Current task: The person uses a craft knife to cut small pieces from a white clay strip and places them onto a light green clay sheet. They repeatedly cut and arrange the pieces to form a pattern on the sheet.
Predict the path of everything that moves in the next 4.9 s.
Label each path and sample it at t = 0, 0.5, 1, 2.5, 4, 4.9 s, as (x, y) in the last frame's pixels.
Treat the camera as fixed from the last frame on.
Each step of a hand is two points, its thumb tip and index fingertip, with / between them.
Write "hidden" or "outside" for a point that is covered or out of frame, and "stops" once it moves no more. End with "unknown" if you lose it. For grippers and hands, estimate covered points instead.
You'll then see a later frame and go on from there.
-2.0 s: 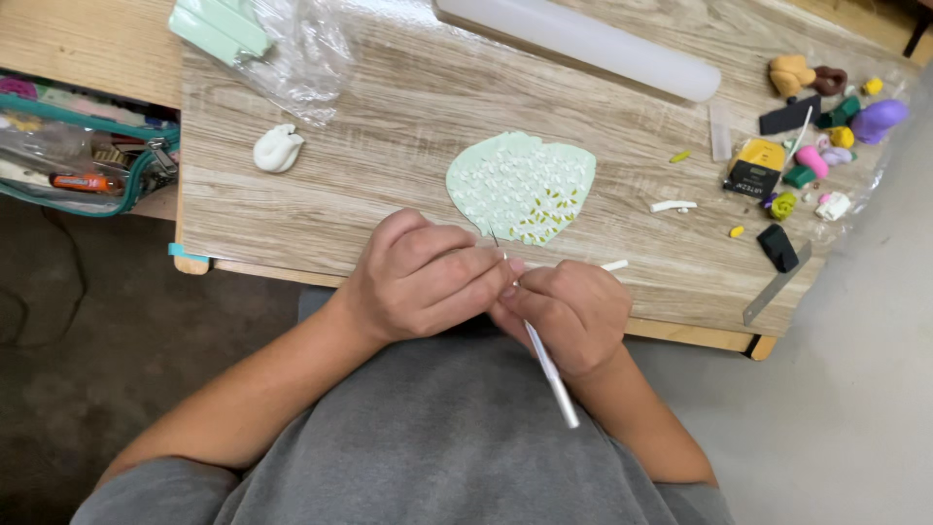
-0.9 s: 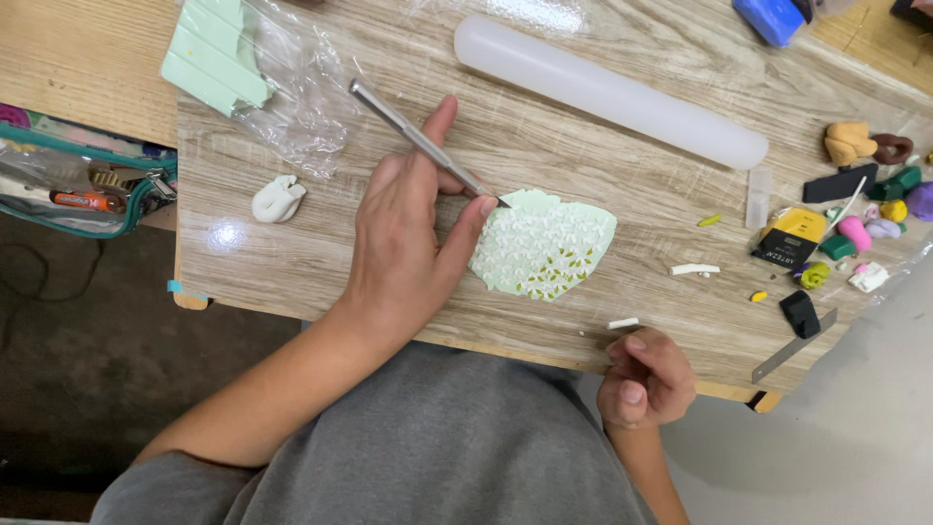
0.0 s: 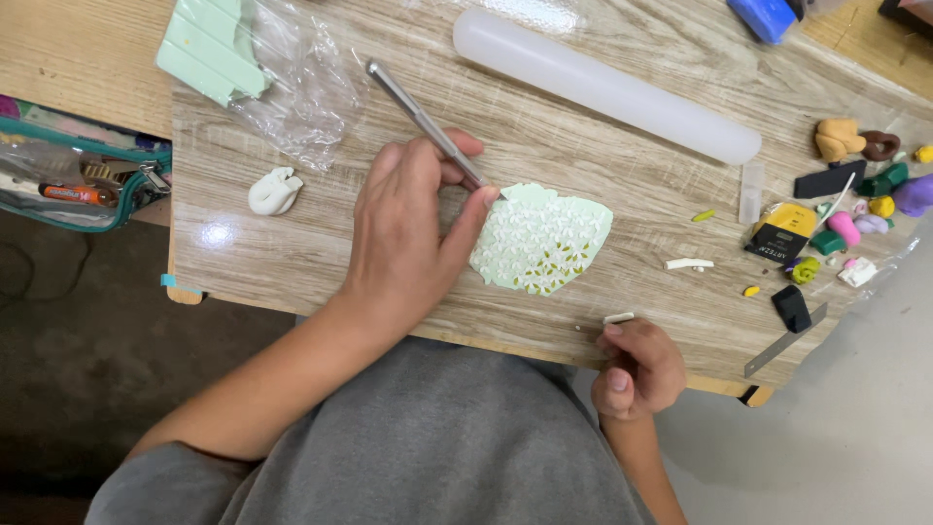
silver craft knife: (430, 127) (596, 436) (616, 417) (578, 438) (419, 252) (482, 400)
left hand: (492, 187)/(469, 163) (564, 377)/(573, 360) (501, 339)/(517, 313) (579, 415)/(575, 400) (479, 221)/(473, 229) (527, 337)/(522, 333)
right hand: (621, 370)/(610, 335) (553, 392)/(563, 377) (603, 365)/(614, 386) (554, 371)/(567, 381) (471, 341)/(477, 325) (483, 398)/(477, 403)

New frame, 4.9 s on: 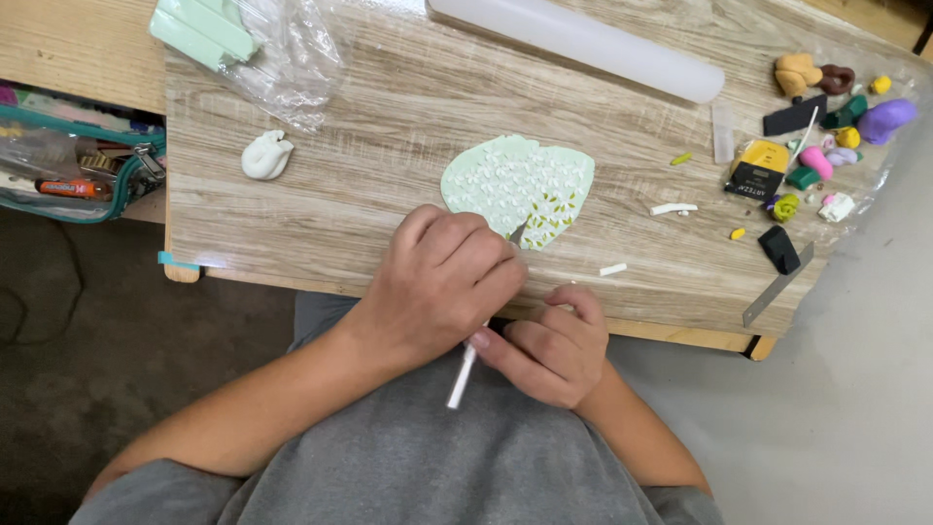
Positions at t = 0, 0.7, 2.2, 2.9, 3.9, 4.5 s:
silver craft knife: (481, 330) (627, 363) (604, 353) (566, 247) (618, 300) (616, 356)
left hand: (519, 260)/(515, 263) (441, 224)/(453, 196) (445, 221)/(458, 195) (438, 186)/(444, 150) (436, 181)/(440, 149) (449, 208)/(444, 169)
right hand: (484, 347)/(478, 347) (607, 317)/(626, 334) (593, 305)/(596, 321) (544, 239)/(562, 249) (602, 286)/(619, 265) (604, 313)/(616, 330)

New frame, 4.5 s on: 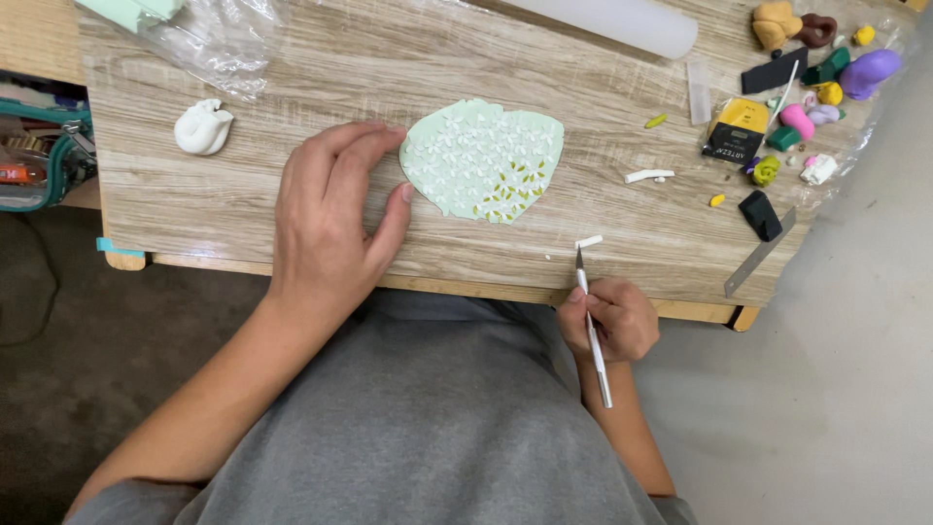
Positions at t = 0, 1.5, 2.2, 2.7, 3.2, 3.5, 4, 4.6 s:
silver craft knife: (593, 332) (639, 253) (599, 79) (596, 86) (668, 156) (647, 292) (597, 332) (583, 327)
left hand: (403, 178)/(394, 134) (390, 151)/(389, 115) (379, 124)/(383, 99) (377, 122)/(382, 97) (385, 133)/(389, 104) (392, 142)/(394, 113) stops
right hand: (581, 288)/(594, 306) (606, 234)/(619, 231) (565, 91)/(604, 73) (556, 96)/(595, 81) (633, 134)/(662, 148) (604, 256)/(632, 256) (578, 280)/(596, 305) (573, 275)/(583, 296)

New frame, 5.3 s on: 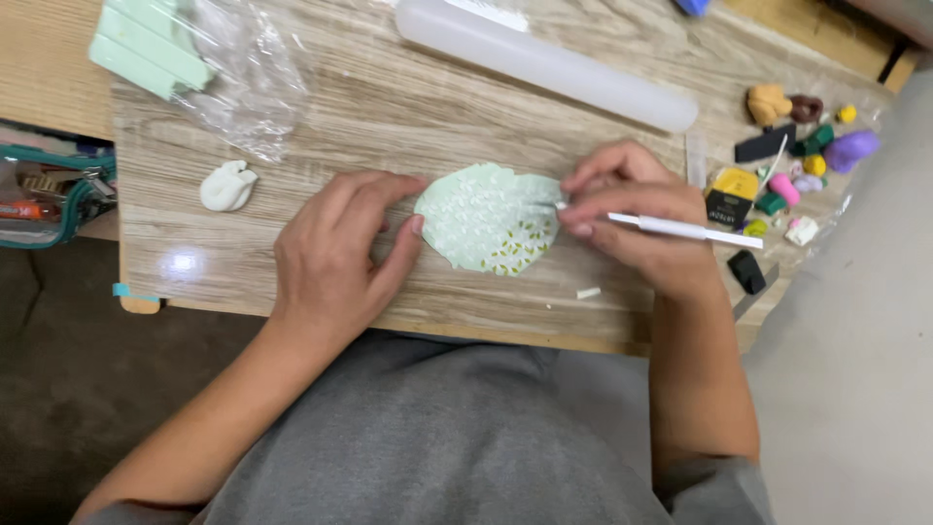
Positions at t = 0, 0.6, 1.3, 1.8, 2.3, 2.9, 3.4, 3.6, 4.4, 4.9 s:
silver craft knife: (653, 225) (541, 56) (531, 59) (689, 221) (652, 378) (625, 374) (592, 382) (592, 383) (581, 388) (464, 326)
left hand: (413, 211)/(416, 184) (394, 198)/(407, 180) (402, 201)/(409, 182) (409, 206)/(419, 182) (449, 192)/(485, 161) (461, 199)/(497, 171) (463, 196)/(494, 163) (463, 196)/(494, 163) (527, 334)/(539, 330) (482, 257)/(476, 245)
right hand: (569, 229)/(565, 213) (508, 137)/(506, 78) (496, 137)/(497, 88) (613, 228)/(652, 213) (643, 338)/(653, 334) (603, 329)/(629, 350) (582, 336)/(592, 356) (582, 335)/(594, 357) (563, 335)/(572, 357) (460, 345)/(495, 294)

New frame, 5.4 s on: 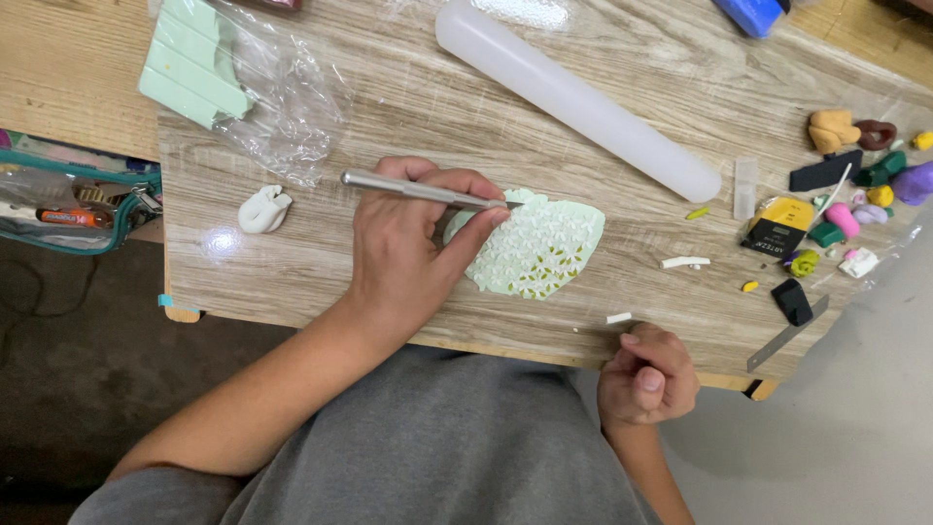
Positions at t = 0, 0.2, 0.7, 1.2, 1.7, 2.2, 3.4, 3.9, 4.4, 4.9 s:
silver craft knife: (430, 193) (432, 171) (433, 163) (434, 163) (504, 384) (629, 423) (616, 406) (600, 398) (553, 424) (438, 319)
left hand: (503, 211)/(492, 198) (505, 204)/(479, 158) (506, 191)/(484, 162) (501, 192)/(478, 177) (551, 322)/(560, 312) (558, 383)/(580, 380) (519, 372)/(533, 360) (521, 371)/(537, 360) (551, 392)/(547, 372) (498, 262)/(493, 273)
right hand: (656, 369)/(628, 344) (648, 369)/(622, 343) (644, 366)/(616, 341) (636, 360)/(611, 340) (566, 387)/(600, 369) (619, 401)/(648, 386) (605, 355)/(608, 369) (600, 349)/(600, 362) (538, 366)/(543, 376) (507, 354)/(509, 338)

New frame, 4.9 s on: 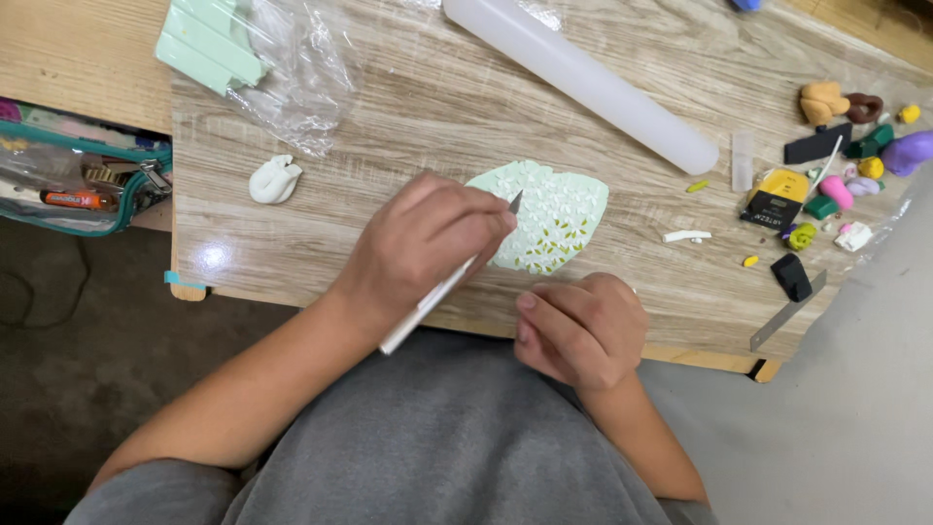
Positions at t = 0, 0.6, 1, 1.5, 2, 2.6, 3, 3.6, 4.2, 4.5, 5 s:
silver craft knife: (450, 280) (460, 232) (464, 229) (463, 232) (500, 339) (563, 391) (638, 383) (622, 376) (612, 377) (602, 364) (495, 291)
left hand: (509, 221)/(503, 233) (515, 193)/(515, 202) (517, 192)/(518, 197) (516, 196)/(513, 195) (559, 275)/(539, 286) (561, 357)/(559, 355) (470, 284)/(471, 265) (467, 278)/(475, 267) (463, 280)/(473, 269) (442, 253)/(450, 245) (421, 228)/(432, 212)
right hand: (517, 319)/(519, 302) (533, 324)/(519, 300) (535, 324)/(520, 300) (530, 323)/(517, 300) (506, 339)/(491, 353) (539, 388)/(542, 365) (614, 344)/(633, 360) (611, 340)/(617, 358) (605, 336)/(610, 357) (578, 333)/(588, 344) (486, 279)/(493, 297)

